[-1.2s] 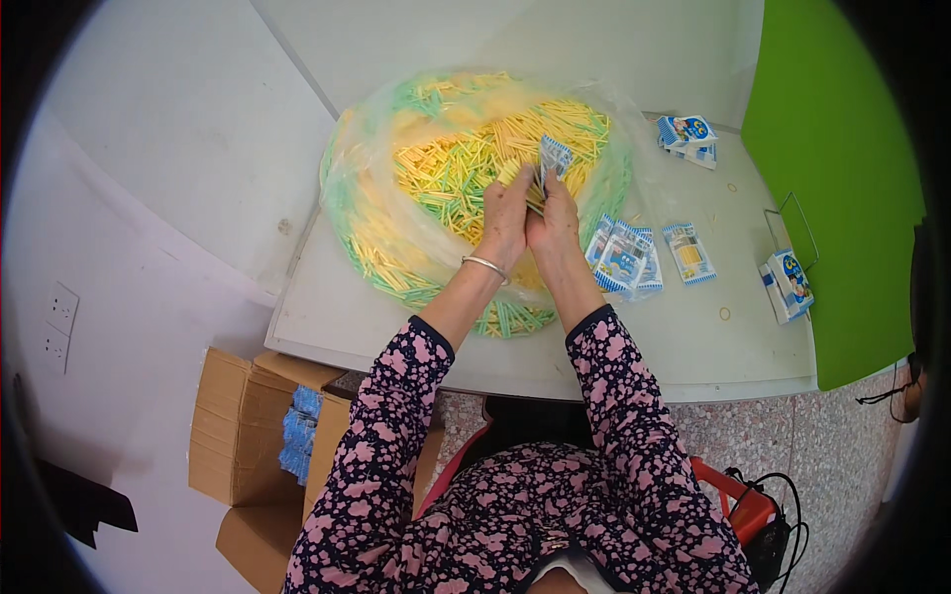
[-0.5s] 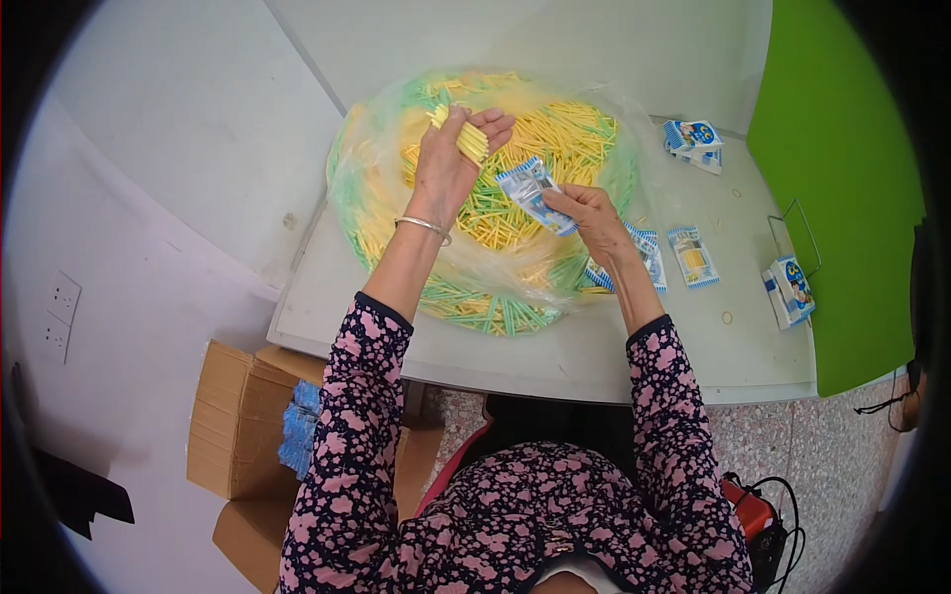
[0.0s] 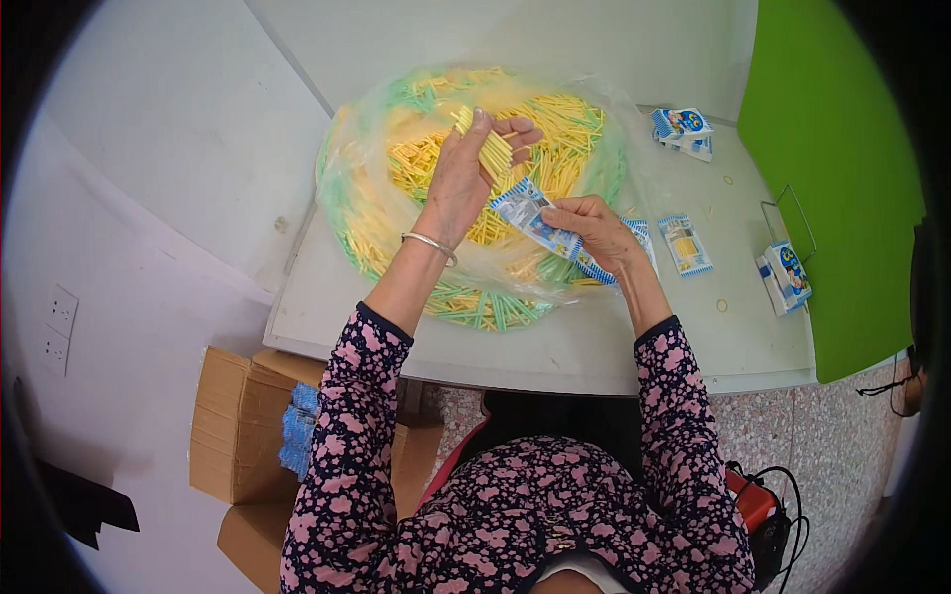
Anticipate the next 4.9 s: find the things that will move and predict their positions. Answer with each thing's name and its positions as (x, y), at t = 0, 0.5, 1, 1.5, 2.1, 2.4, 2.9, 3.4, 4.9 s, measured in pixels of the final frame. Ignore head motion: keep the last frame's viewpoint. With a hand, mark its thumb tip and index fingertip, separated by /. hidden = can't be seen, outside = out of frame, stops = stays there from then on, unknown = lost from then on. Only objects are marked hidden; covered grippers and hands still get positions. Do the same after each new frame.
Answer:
blue and white plastic packet: (536, 220) (544, 225) (545, 232) (554, 229) (599, 241) (673, 232) (672, 234) (686, 246) (686, 246)
bunch of yellow sticks: (486, 144) (501, 166) (502, 183) (557, 240) (595, 251) (667, 236) hidden hidden (680, 253)
blue and white plastic packet: (630, 245) (630, 245) (630, 245) (630, 245) (630, 245) (630, 245) (630, 245) (628, 245) (591, 256)
left hand: (482, 108)/(509, 124) (497, 134)/(530, 149) (512, 166)/(543, 184) (555, 223)/(550, 191) (591, 216)/(591, 191) (569, 205)/(567, 198) (618, 252)/(621, 220) (612, 204)/(610, 204) (588, 229)/(582, 227)
right hand: (548, 213)/(537, 219) (555, 220)/(541, 225) (553, 227)/(541, 228) (570, 220)/(553, 217) (603, 238)/(594, 237) (672, 231)/(669, 237) (662, 244)/(677, 217) (631, 241)/(643, 227) (605, 239)/(611, 243)

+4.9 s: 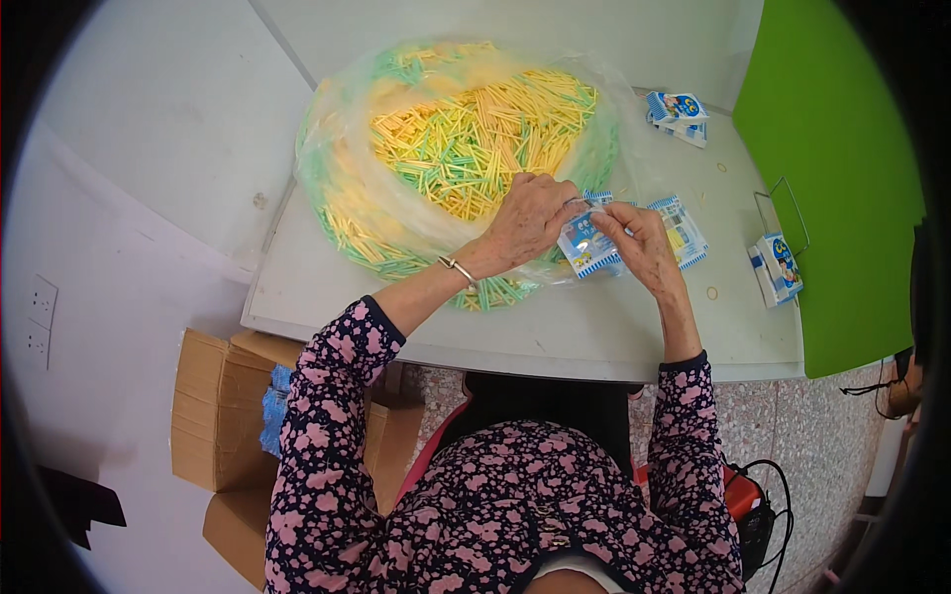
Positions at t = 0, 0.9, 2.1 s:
blue and white plastic packet: (587, 239) (516, 228) (521, 261)
left hand: (577, 210)/(571, 207) (483, 177)/(480, 173) (521, 202)/(502, 195)
right hand: (596, 221)/(601, 225) (540, 224)/(543, 215) (541, 265)/(540, 258)

